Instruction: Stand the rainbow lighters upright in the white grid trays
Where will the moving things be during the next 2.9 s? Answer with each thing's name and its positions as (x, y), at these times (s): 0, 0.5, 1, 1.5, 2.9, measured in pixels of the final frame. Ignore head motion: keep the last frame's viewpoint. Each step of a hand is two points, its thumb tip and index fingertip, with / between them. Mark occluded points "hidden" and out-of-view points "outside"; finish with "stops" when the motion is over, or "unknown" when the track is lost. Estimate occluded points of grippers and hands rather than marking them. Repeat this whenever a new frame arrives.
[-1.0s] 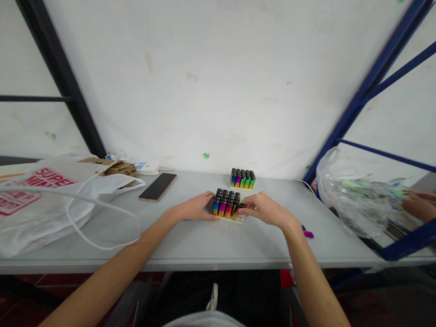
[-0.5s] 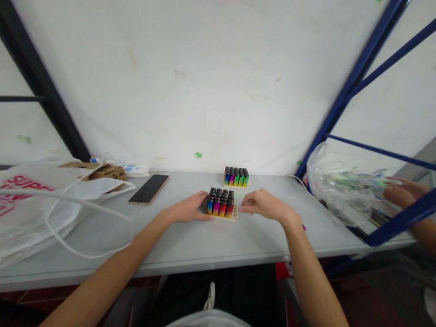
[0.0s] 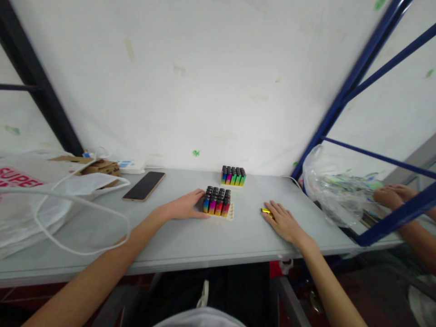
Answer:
yellow rainbow lighter: (267, 212) (248, 197) (246, 183) (236, 185) (233, 196)
right hand: (264, 215)/(264, 204) (246, 198)/(246, 198) (243, 172)/(247, 184) (231, 179)/(239, 192) (231, 190)/(237, 199)

